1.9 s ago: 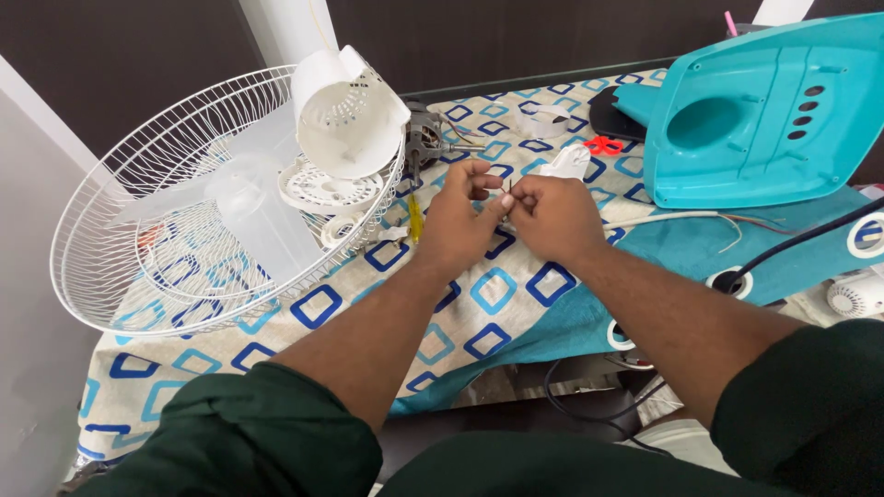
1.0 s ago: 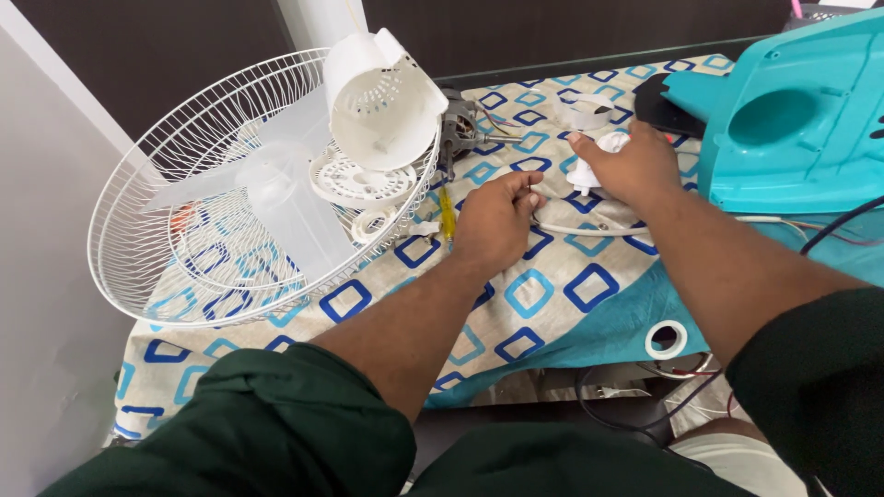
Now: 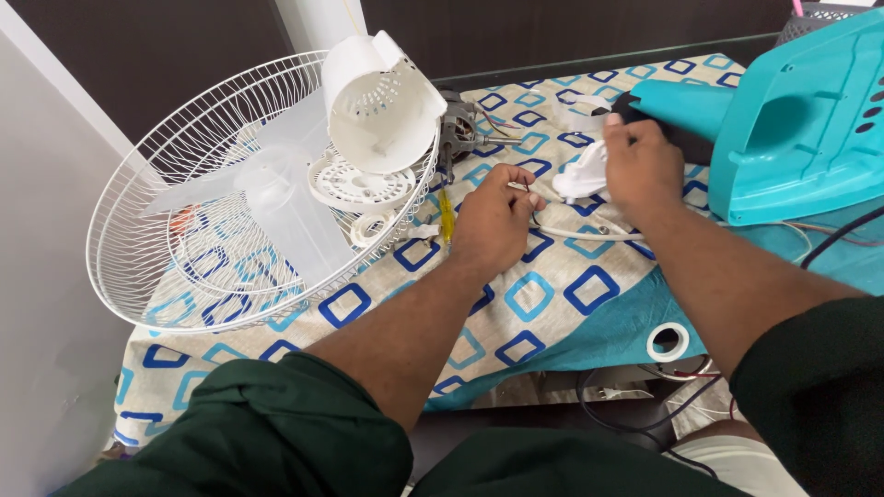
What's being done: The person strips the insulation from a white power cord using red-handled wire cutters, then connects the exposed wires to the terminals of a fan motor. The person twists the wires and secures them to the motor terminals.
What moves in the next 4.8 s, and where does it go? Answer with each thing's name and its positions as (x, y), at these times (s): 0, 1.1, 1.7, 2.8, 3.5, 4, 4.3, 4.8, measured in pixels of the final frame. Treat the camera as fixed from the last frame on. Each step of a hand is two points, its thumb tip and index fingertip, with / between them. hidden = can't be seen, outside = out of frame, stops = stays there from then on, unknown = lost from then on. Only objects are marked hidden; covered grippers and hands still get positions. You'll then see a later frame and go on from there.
red-handled scissors: hidden hidden (640, 138) (601, 247) (591, 241) (567, 242) (545, 236) (556, 238)
white power cord: (635, 237) (627, 238) (633, 239) (688, 229) (707, 227) (680, 234) stops
teal plastic fan base: (808, 124) (803, 125) (834, 117) stops
small white plastic fan bracket: (584, 171) (566, 172) stops
left hand: (533, 196)/(529, 183) (530, 191)/(532, 186) (535, 191)/(524, 181) (539, 200)/(541, 194) (540, 199)/(540, 198) stops
right hand: (611, 123)/(621, 141) (597, 175)/(618, 157) (627, 141)/(651, 107) (581, 248)/(579, 233) (600, 243)/(577, 219) (551, 226)/(552, 254) (530, 217)/(546, 253) (543, 231)/(552, 253)

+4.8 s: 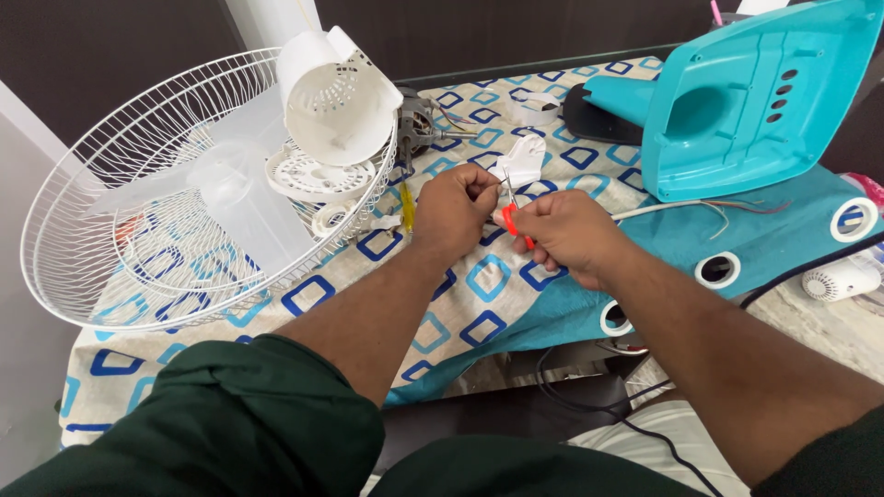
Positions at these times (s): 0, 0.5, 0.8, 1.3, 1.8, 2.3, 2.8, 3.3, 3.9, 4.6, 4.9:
red-handled scissors: (512, 215) (517, 216) (530, 205) (515, 219) (517, 221) (519, 220) (515, 206) (523, 205) (522, 210) (533, 196) (531, 196)
white power cord: (626, 214) (626, 214) (631, 212) (627, 212) (628, 212) (628, 213) (625, 213) (644, 211) stops
left hand: (498, 189)/(496, 187) (500, 190)/(497, 187) (499, 188)/(495, 187) (498, 192)/(495, 190) (496, 195)/(495, 192) (497, 194)/(494, 193) (496, 190)/(491, 191) (498, 185)/(492, 186) (495, 171)/(486, 189) (487, 187)/(482, 174) (491, 190)/(484, 174)
right hand: (504, 217)/(514, 238) (505, 225)/(513, 236) (517, 209)/(525, 222) (504, 224)/(514, 239) (502, 228)/(514, 239) (505, 231)/(517, 237) (501, 206)/(515, 223) (515, 182)/(504, 222) (507, 206)/(508, 232) (519, 185)/(515, 211) (517, 189)/(516, 213)

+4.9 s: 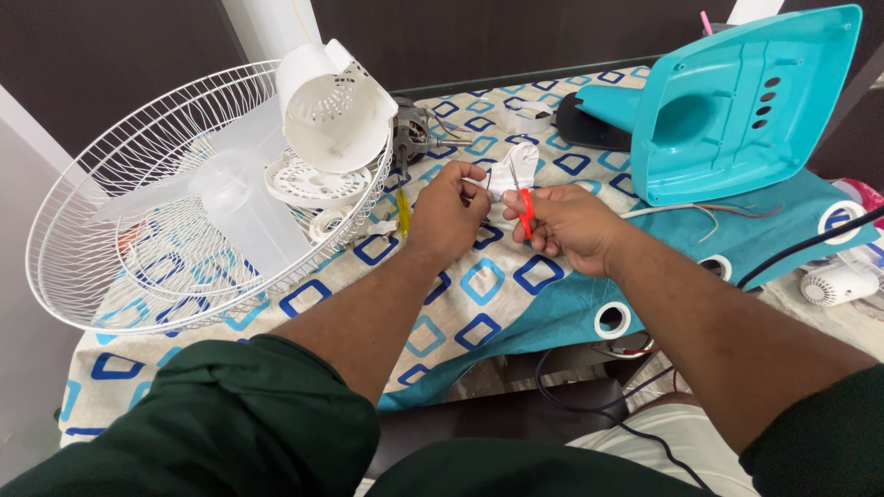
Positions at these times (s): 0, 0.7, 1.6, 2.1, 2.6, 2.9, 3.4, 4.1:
red-handled scissors: (525, 202) (514, 208) (507, 219) stops
left hand: (486, 196)/(479, 180) (486, 190)/(486, 187) (486, 190)/(486, 191) stops
right hand: (511, 194)/(510, 219) (497, 205)/(510, 229) (492, 226)/(504, 238) stops

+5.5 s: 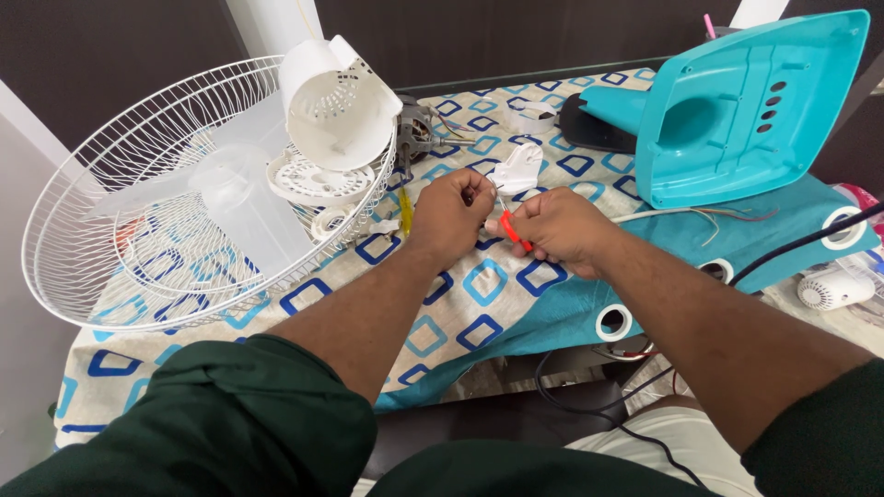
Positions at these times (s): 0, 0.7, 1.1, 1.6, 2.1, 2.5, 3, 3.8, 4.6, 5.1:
red-handled scissors: (507, 221) (508, 221) (507, 222) (507, 223) (506, 221) (509, 221) (509, 220) (509, 220) (510, 221) (524, 211)
right hand: (490, 228)/(512, 240) (491, 227)/(510, 241) (492, 230)/(510, 241) (491, 232)/(509, 242) (493, 224)/(506, 238) (494, 224)/(510, 241) (493, 223)/(510, 241) (491, 223)/(509, 239) (492, 225)/(505, 239) (506, 204)/(511, 230)

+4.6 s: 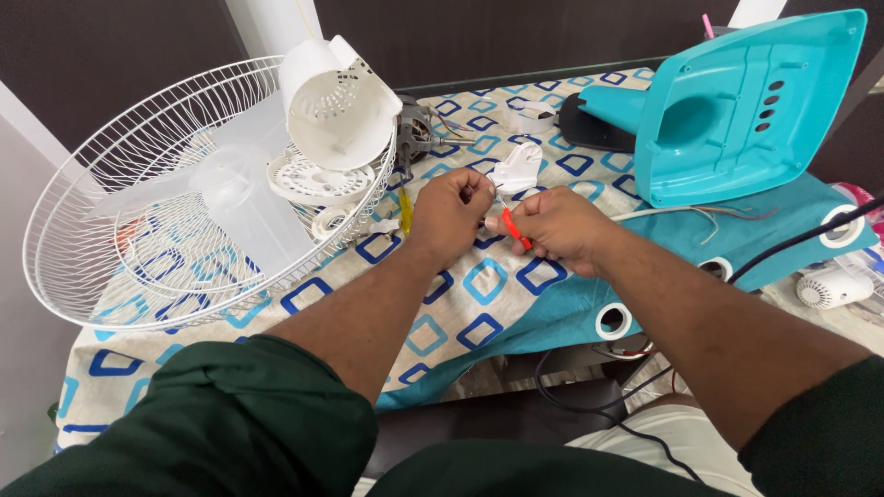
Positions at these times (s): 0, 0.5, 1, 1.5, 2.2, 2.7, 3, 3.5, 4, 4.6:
right hand: (491, 223)/(504, 237) (504, 203)/(509, 229) (504, 229)/(527, 241) (507, 235)/(518, 238) (504, 236)/(519, 244) (505, 233)/(520, 241) (506, 226)/(519, 239) (502, 234)/(518, 246) stops

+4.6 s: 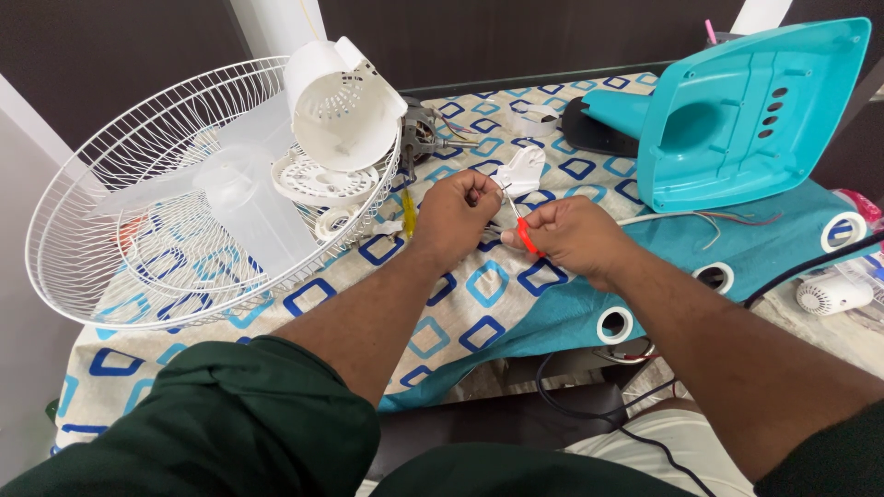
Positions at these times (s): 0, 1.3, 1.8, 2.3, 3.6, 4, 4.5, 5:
right hand: (504, 240)/(515, 247) (494, 242)/(522, 249) (489, 236)/(521, 248) (489, 237)/(521, 249) (487, 230)/(521, 242) (492, 235)/(524, 252) (503, 243)/(523, 258) (506, 232)/(521, 250)

